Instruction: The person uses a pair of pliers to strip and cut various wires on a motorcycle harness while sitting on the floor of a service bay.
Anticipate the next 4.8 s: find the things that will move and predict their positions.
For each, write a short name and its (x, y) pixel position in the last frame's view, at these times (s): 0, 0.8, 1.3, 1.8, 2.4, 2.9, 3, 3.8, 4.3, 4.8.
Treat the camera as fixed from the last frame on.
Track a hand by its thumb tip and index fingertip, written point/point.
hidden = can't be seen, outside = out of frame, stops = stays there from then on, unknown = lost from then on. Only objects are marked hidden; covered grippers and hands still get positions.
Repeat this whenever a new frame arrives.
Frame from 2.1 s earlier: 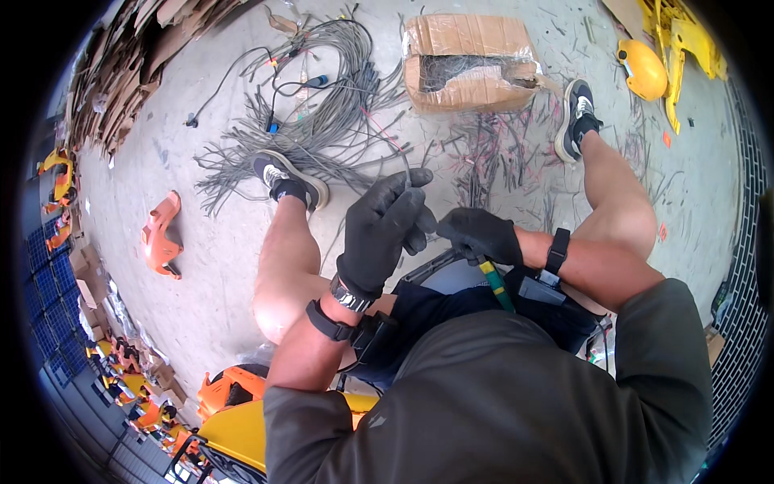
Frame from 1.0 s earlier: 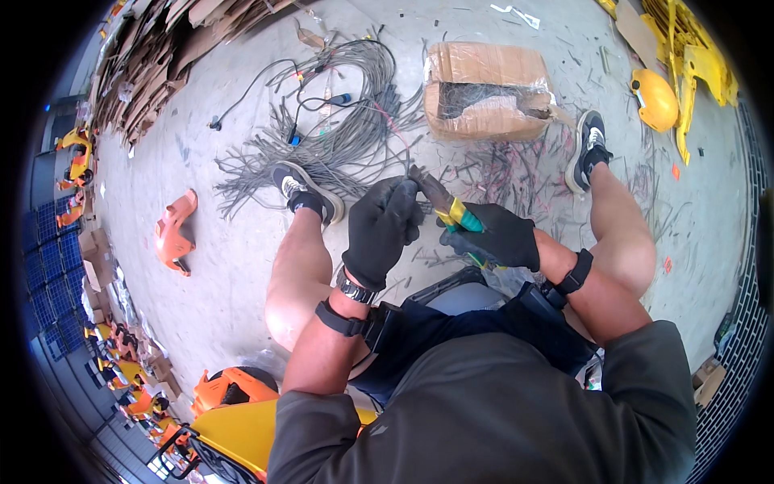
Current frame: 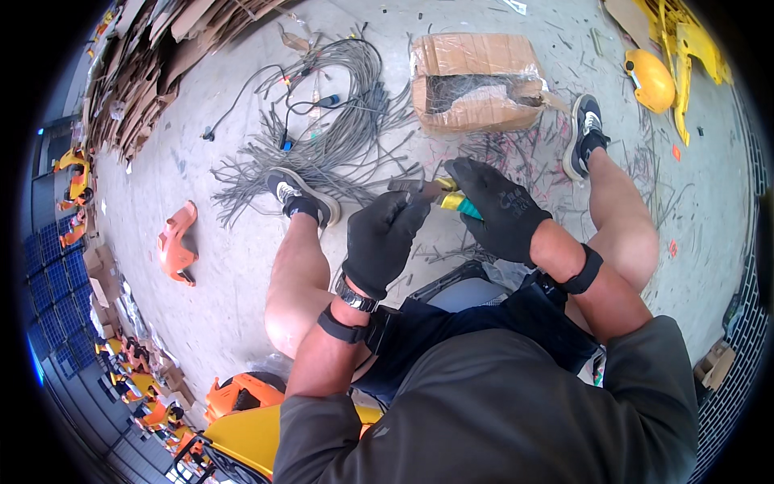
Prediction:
green and yellow pliers: (445, 196) (443, 199) (457, 222) (457, 243) (446, 225) (448, 218) (448, 218) (460, 230) (485, 252) (488, 257)
short gray cable with red inner wire: (420, 179) (421, 185) (424, 203) (418, 226) (409, 201) (413, 196) (432, 196) (434, 219) (464, 205) (469, 226)
left hand: (422, 208)/(420, 207) (424, 208)/(428, 216) (427, 236)/(434, 243) (431, 271)/(439, 264) (421, 238)/(430, 241) (420, 225)/(429, 231) (421, 226)/(428, 231) (437, 237)/(436, 237) (436, 222)/(436, 218) (443, 236)/(444, 238)
right hand: (467, 213)/(452, 166) (470, 209)/(460, 179) (469, 243)/(455, 217) (475, 270)/(459, 243) (456, 250)/(443, 229) (456, 241)/(437, 207) (456, 241)/(439, 205) (446, 251)/(443, 224) (447, 234)/(430, 198) (456, 244)/(442, 218)

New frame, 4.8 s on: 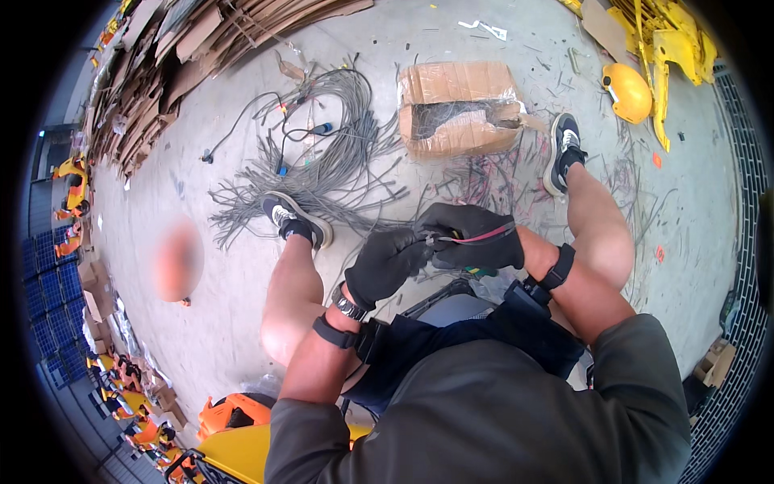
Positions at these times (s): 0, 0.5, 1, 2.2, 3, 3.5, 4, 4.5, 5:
green and yellow pliers: (469, 266) (470, 264) (473, 254) (526, 242) hidden hidden (494, 169) (414, 171) (432, 175)
short gray cable with red inner wire: (451, 240) (437, 227) (433, 222) hidden (396, 209) (398, 183) (325, 168) (327, 156) (350, 157)
left hand: (427, 249)/(429, 252) (412, 237)/(417, 216) (415, 242)/(424, 242) (402, 308)/(393, 319) (397, 238)/(397, 225) (388, 194)/(390, 179) (349, 171)/(357, 166) (330, 172)/(341, 173) (346, 175)/(352, 172)
right hand: (438, 255)/(425, 233) (416, 237)/(411, 213) (416, 241)/(421, 228) (496, 172)/(492, 190) (433, 202)/(411, 174) (447, 191)/(448, 182) (448, 128)/(426, 101) (419, 211)/(407, 200) (446, 213)/(444, 194)

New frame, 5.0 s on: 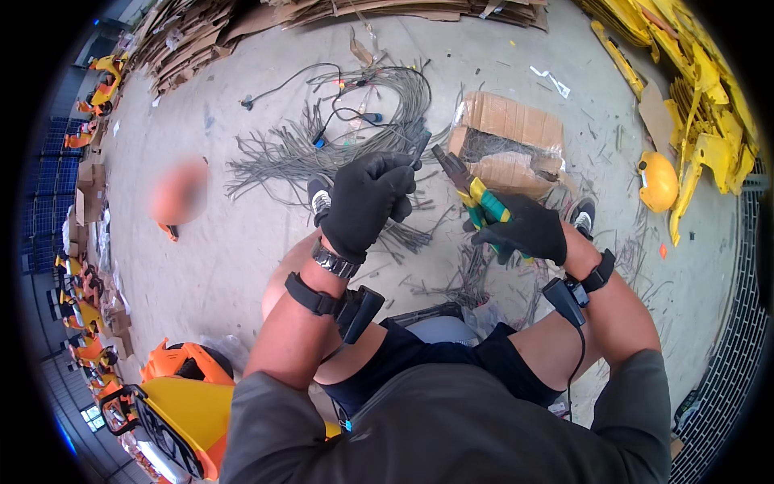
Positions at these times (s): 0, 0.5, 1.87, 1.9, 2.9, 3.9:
green and yellow pliers: (478, 197) (476, 195) (481, 200) (481, 200) (477, 204) (480, 228)
short gray cable with red inner wire: (416, 154) (443, 170) (451, 177) (451, 177) (447, 181) (450, 194)
left hand: (408, 169)/(411, 168) (431, 183)/(437, 186) (443, 191)/(446, 187) (443, 192)/(446, 188) (441, 199)/(441, 199) (443, 212)/(441, 212)
right hand: (480, 236)/(480, 219) (488, 234)/(478, 180) (490, 235)/(481, 175) (490, 235)/(481, 175) (482, 244)/(476, 183) (499, 268)/(472, 201)

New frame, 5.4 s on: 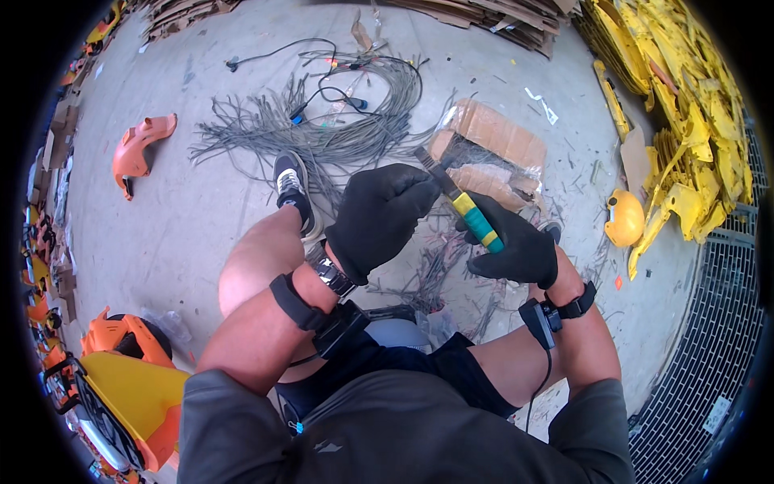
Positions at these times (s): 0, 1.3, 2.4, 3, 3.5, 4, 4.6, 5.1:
green and yellow pliers: (464, 206) (442, 242) (479, 188) (437, 224) (409, 275) stops
short gray cable with red inner wire: (434, 177) (416, 219) (454, 218) (415, 202) (442, 220) (470, 238) (438, 234) (472, 213)
left hand: (430, 191)/(432, 194) (416, 229)/(406, 234) (428, 222)/(439, 214) (396, 178)/(408, 186) (391, 182)/(405, 172) (460, 224)/(468, 215) (407, 219)/(416, 212) (447, 214)/(455, 200)
right hand: (476, 262)/(462, 202) (450, 275)/(453, 260) (474, 228)/(473, 213) (445, 251)/(448, 218) (439, 240)/(443, 216) (477, 263)/(472, 245) (474, 240)/(469, 233) (521, 224)/(499, 211)

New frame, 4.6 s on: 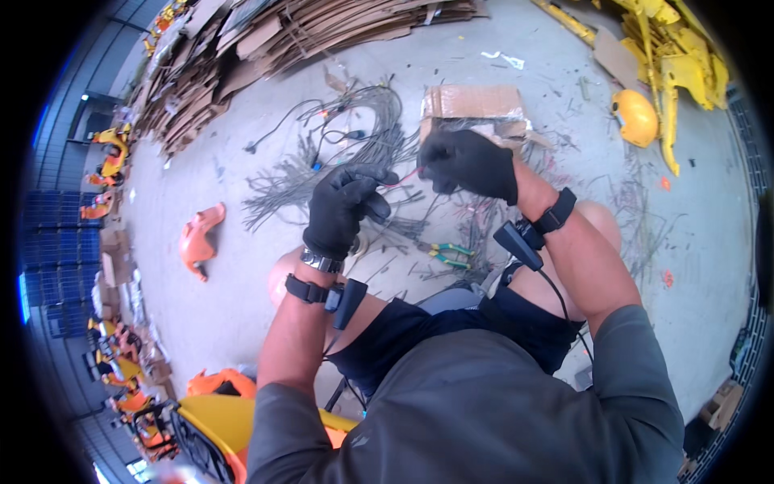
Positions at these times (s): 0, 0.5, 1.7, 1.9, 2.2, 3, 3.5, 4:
short gray cable with red inner wire: (400, 180) (411, 152) (426, 172) (422, 174) (455, 159) (433, 178) (468, 126) (437, 148)
left hand: (370, 179)/(381, 174) (403, 166)/(412, 155) (423, 188)/(419, 195) (417, 191)/(409, 202) (382, 185)/(380, 196) (432, 195)/(437, 184) (417, 203)/(419, 169) (409, 166)/(415, 156)
right hand: (427, 171)/(424, 169) (428, 134)/(418, 138) (438, 156)/(426, 156) (442, 167)/(428, 163) (473, 144)/(467, 141) (448, 153)/(436, 157) (489, 106)/(473, 105) (458, 135)/(441, 139)

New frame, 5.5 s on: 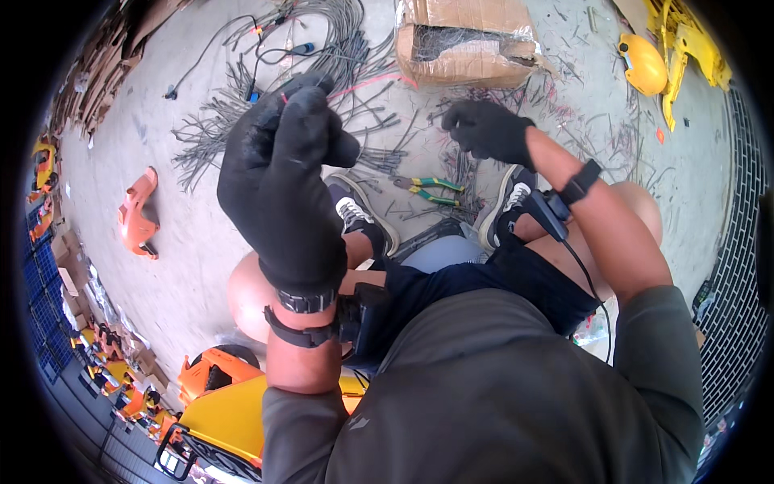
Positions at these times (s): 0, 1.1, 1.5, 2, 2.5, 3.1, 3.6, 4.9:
green and yellow pliers: (426, 189) (406, 165) (460, 18) (633, 34) (482, 79) (436, 151) (443, 129) (446, 133)
short gray cable with red inner wire: (342, 93) (304, 98) (330, 93) (363, 89) (344, 73) (346, 92) (365, 93) hidden
left hand: (303, 101)/(315, 84) (261, 101)/(276, 105) (253, 92)/(273, 84) (311, 84)/(326, 89) (291, 59)/(310, 66) (318, 90)/(317, 90) (363, 105)/(359, 97) (289, 95)/(306, 91)
right hand: (453, 134)/(446, 128) (411, 174)/(414, 169) (464, 60)/(460, 23) (655, 56)/(619, 36) (496, 117)/(479, 93) (453, 207)/(432, 149) (456, 165)/(447, 143) (462, 157)/(458, 140)

